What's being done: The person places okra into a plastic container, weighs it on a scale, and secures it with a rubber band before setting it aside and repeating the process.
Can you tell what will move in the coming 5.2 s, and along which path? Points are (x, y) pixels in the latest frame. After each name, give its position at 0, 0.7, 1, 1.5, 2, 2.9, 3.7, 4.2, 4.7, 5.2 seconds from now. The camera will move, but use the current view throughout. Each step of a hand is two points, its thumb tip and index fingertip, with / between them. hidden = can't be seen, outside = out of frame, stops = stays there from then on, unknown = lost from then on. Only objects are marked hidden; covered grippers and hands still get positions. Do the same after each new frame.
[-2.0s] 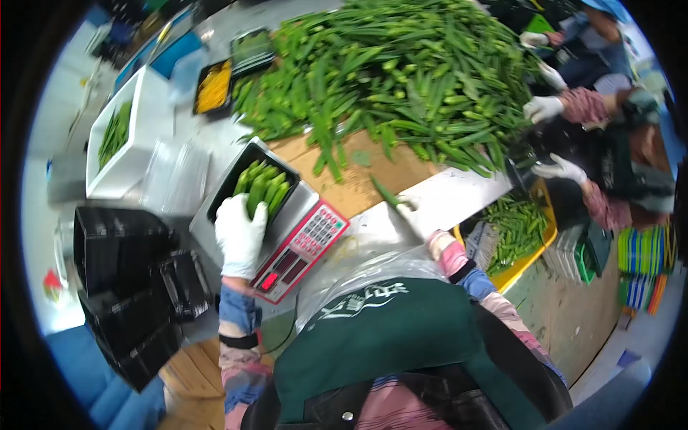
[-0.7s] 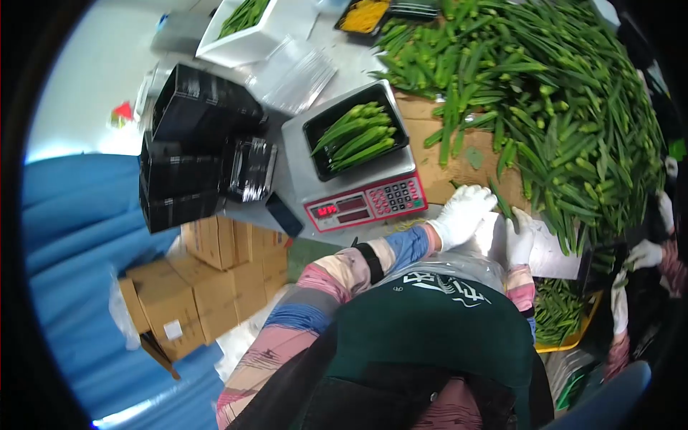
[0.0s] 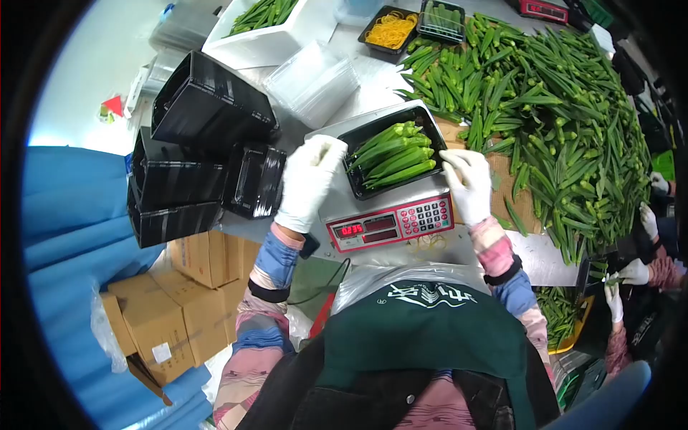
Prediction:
clear plastic lid: hidden (299, 79) (303, 79) (311, 79) (312, 74) (272, 69) (497, 216) (509, 209) (498, 252) (495, 255)
clear plastic lid: hidden hidden hidden hidden hidden hidden (464, 208) (475, 197) (457, 244) (461, 260)
left hand: (341, 147)/(340, 149) (290, 101)/(289, 92) (295, 96)/(288, 95) (291, 92)/(285, 92) (288, 91)/(282, 90) (248, 76)/(246, 72) (469, 173)/(436, 87) (482, 146)/(483, 125) (510, 194)/(512, 171) (504, 192)/(498, 160)
right hand: (447, 166)/(445, 154) (510, 207)/(514, 205) (500, 232)/(502, 230) (502, 235)/(508, 233) (514, 228)/(524, 222) (518, 227)/(525, 218) (542, 236)/(532, 228) (533, 252)/(535, 239) (479, 286)/(465, 276) (519, 255)/(511, 253)

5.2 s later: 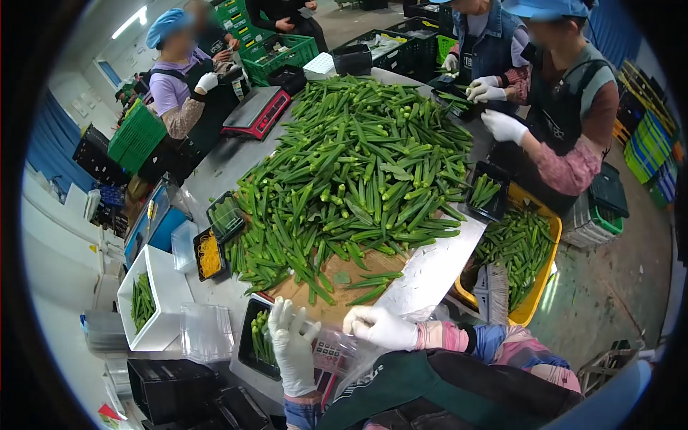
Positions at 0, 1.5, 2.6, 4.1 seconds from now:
clear plastic lid: (328, 349) hidden (268, 340) (264, 346)
clear plastic lid: (353, 355) (319, 298) (348, 284) (348, 284)
left hand: (278, 328)/(281, 303) (252, 372)/(238, 364) (240, 369)/(228, 369) (269, 358)/(231, 355)
right hand: (351, 328)/(347, 331) (282, 306)/(275, 292) (281, 305)/(279, 295) (258, 315)/(246, 304)

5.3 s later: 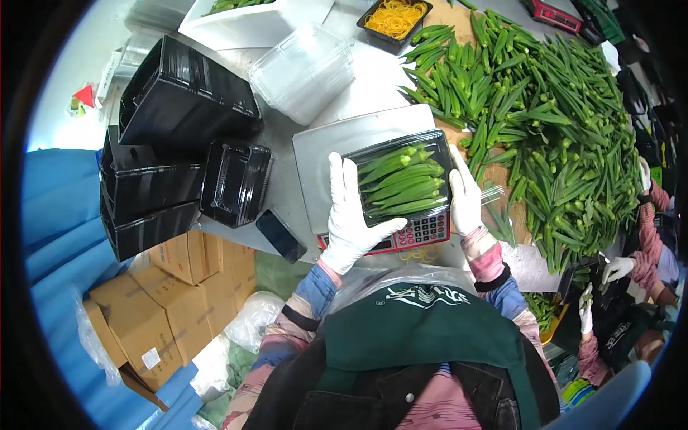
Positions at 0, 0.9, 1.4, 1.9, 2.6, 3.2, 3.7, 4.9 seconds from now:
black plastic tray of okra: (400, 178) (400, 178) (404, 183) (436, 245) (350, 201) (484, 303) (471, 292) (493, 247)
clear plastic lid: (400, 176) (398, 178) (399, 180) (422, 237) (335, 182) (459, 267) (437, 253) (463, 221)
left hand: (402, 221)/(349, 161) (351, 224)/(353, 206) (350, 162)/(348, 155) (393, 253)/(398, 212) (320, 219)/(324, 206) (429, 297)/(445, 257) (418, 273)/(430, 242) (433, 211)/(432, 191)
right hand: (453, 171)/(454, 150) (461, 198)/(452, 192) (440, 135)/(429, 137) (438, 176)/(431, 185) (439, 250)/(441, 239) (487, 256)/(471, 246) (530, 235)/(520, 242) (478, 344)/(482, 308)

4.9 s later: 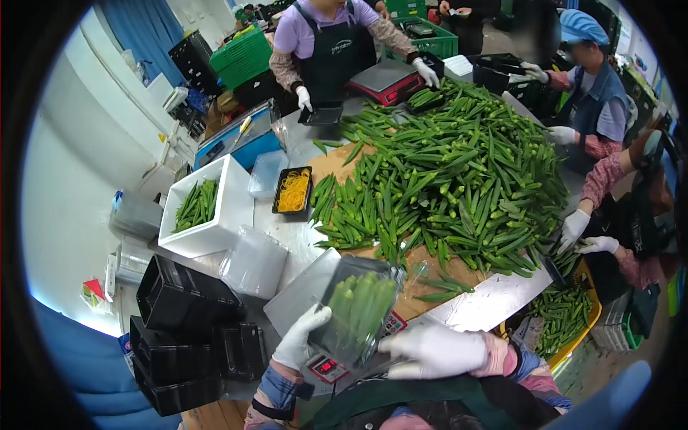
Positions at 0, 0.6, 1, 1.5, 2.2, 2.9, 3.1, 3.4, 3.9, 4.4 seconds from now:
black plastic tray of okra: (358, 309) (331, 163) (351, 190) (327, 307) (337, 300) (330, 307) (331, 308) (336, 307) stops
clear plastic lid: (358, 306) (330, 160) (351, 187) (327, 305) (336, 298) (330, 306) (330, 306) (334, 305) stops
yellow rubber band: hidden (330, 161) (351, 189) (321, 312) (321, 312) (322, 311) (323, 312) (325, 314) (328, 309) (324, 307)
left hand: (327, 310)/(334, 300) (321, 166)/(324, 162) (329, 202)/(337, 190) (308, 312)/(290, 289) (355, 323)/(323, 280) (290, 323)/(289, 308) (289, 317)/(293, 308) (294, 301)/(298, 293) (301, 309)/(299, 296) (287, 298)/(288, 290)
right hand: (391, 370)/(385, 347) (400, 285)/(398, 277) (414, 230)/(415, 210) (346, 292)/(351, 276) (369, 290)/(362, 289) (333, 266)/(335, 263) (341, 265)/(345, 269) (346, 261)/(344, 267) (352, 266)/(346, 264) (354, 261)/(353, 262)

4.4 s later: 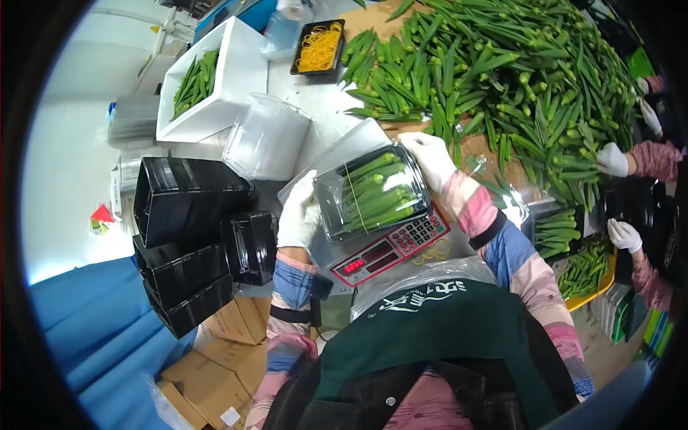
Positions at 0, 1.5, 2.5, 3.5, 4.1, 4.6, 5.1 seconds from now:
black plastic tray of okra: (372, 193) (380, 199) (371, 199) (384, 180) (377, 19) stops
clear plastic lid: (372, 191) (380, 197) (370, 197) (385, 177) (376, 15) stops
yellow rubber band: (355, 198) (361, 219) (358, 205) (374, 185) (376, 18) stops
black plastic tray of okra: (556, 232) (556, 232) (556, 232) (556, 232) (556, 232) (548, 236) (516, 190)
left hand: (307, 185)/(308, 174) (393, 235)/(354, 176) (323, 252)/(324, 236) (325, 174)/(338, 166) (367, 32)/(363, 39) (353, 117)/(367, 112) (430, 222)/(427, 193)
right hand: (401, 141)/(398, 141) (433, 209)/(425, 200) (431, 194)/(424, 189) (431, 125)/(421, 132) (484, 213)/(479, 210) (550, 259)/(554, 257) (532, 233)/(537, 218)

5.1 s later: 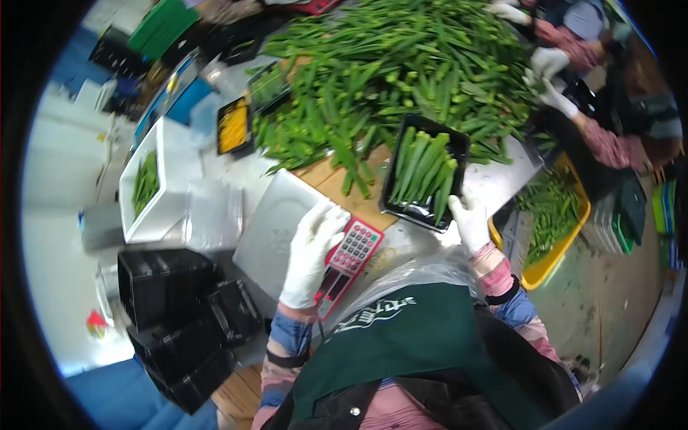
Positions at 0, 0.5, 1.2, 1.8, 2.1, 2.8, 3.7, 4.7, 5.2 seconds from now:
black plastic tray of okra: (425, 172) (285, 244) (284, 251) stops
handful of okra pods: hidden (270, 241) (258, 241) (234, 274) (212, 288) (213, 303) (216, 278) (185, 294) (249, 259)
left hand: (332, 224)/(328, 205) (257, 263)/(247, 249) (267, 257)/(252, 240) (236, 285)/(248, 256) (222, 287)/(219, 271) (224, 299)/(222, 290) (223, 281)/(219, 271) (199, 283)/(195, 279) (249, 261)/(241, 245)
right hand: (451, 198)/(451, 184) (323, 261)/(320, 252) (328, 242)/(321, 230) (291, 243)/(284, 234) (292, 232)/(288, 224) (286, 258)/(288, 250) (282, 245)/(280, 237) (376, 219)/(376, 218) (365, 226)/(363, 223)

